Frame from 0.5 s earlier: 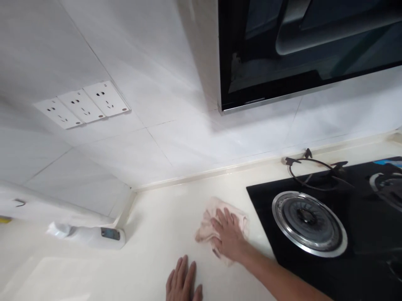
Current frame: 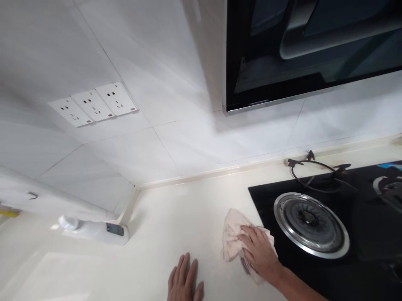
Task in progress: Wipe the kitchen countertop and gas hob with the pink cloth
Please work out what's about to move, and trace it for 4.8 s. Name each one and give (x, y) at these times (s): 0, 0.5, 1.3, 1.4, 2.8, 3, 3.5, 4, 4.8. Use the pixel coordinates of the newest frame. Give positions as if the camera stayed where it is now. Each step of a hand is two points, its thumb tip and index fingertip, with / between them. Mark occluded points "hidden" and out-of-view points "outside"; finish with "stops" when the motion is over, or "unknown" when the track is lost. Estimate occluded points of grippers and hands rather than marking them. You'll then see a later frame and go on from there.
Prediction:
pink cloth: (246, 242) (271, 243) (262, 203) (263, 203) (259, 198) (254, 194) (243, 224) (245, 199) (198, 222)
right hand: (249, 250)/(238, 239) (275, 233)/(268, 225) (256, 206)/(250, 195) (255, 205)/(250, 195) (253, 199)/(251, 190) (244, 194)/(244, 186) (243, 230)/(234, 220) (241, 201)/(238, 194) (196, 231)/(192, 224)

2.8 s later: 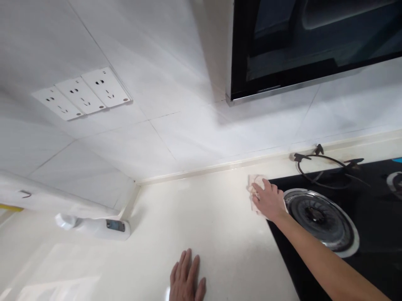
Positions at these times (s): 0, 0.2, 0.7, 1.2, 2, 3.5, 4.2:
pink cloth: (262, 194) (257, 189) (245, 220) (248, 195) (199, 218) (231, 220) (260, 251)
right hand: (256, 195)/(254, 185) (247, 189)/(246, 181) (245, 226)/(236, 216) (244, 197)/(240, 189) (197, 227)/(193, 220) (232, 225)/(224, 217) (266, 262)/(253, 248)

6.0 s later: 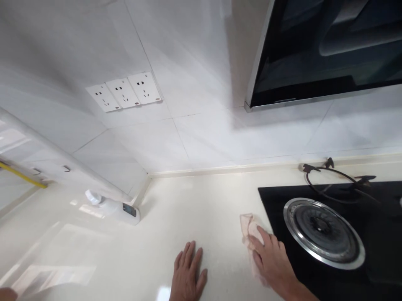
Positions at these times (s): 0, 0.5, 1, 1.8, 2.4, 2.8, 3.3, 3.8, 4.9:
pink cloth: (256, 245) (220, 251) (231, 201) (256, 249) (276, 255) (272, 250) (258, 198) (272, 244) (217, 223)
right hand: (257, 249)/(249, 237) (217, 262)/(209, 250) (229, 203)/(225, 196) (259, 252)/(249, 242) (288, 243)/(281, 229) (271, 248)/(266, 233) (255, 198)/(254, 190) (271, 248)/(268, 235) (216, 236)/(215, 223)

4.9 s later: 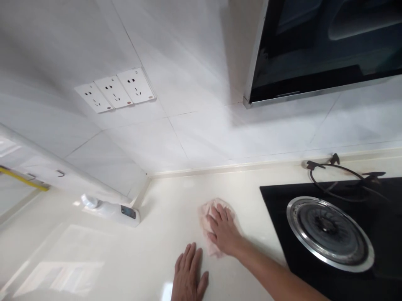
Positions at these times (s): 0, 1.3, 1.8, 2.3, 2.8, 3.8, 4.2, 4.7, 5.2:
pink cloth: (217, 224) (208, 213) (231, 216) (247, 193) (257, 195) (274, 264) (245, 238) (252, 269) (241, 222)
right hand: (217, 237)/(216, 225) (199, 220)/(201, 205) (228, 219)/(224, 211) (249, 193)/(246, 190) (252, 193)/(251, 188) (272, 269)/(264, 254) (242, 241)/(235, 228) (258, 295)/(248, 279) (240, 228)/(239, 217)

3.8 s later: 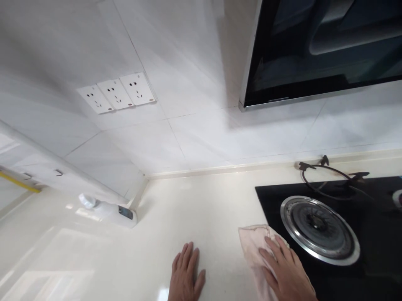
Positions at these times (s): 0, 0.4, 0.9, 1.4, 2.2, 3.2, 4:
pink cloth: (268, 261) (241, 237) (247, 267) (237, 221) (238, 258) (192, 227) (243, 206)
right hand: (266, 266)/(259, 252) (238, 240)/(232, 227) (254, 291)/(244, 277) (236, 227)/(236, 216) (240, 268)/(231, 254) (188, 235)/(185, 222) (243, 208)/(241, 201)

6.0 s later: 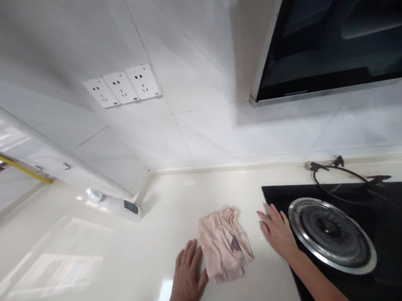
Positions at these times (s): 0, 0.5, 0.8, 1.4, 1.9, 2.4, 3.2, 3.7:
pink cloth: (224, 244) (224, 244) (224, 244) (223, 247) (226, 246) (211, 216) (208, 216) (233, 249)
left hand: (203, 267)/(202, 247) (203, 267)/(202, 248) (205, 245)/(201, 230) (235, 265)/(232, 245) (236, 259)/(236, 235) (214, 214)/(210, 200) (215, 212)/(208, 201) (239, 267)/(235, 241)
right hand: (264, 221)/(259, 212) (263, 217)/(266, 204) (263, 218)/(264, 207) (262, 218)/(263, 207) (262, 219)/(262, 207) (267, 219)/(264, 210) stops

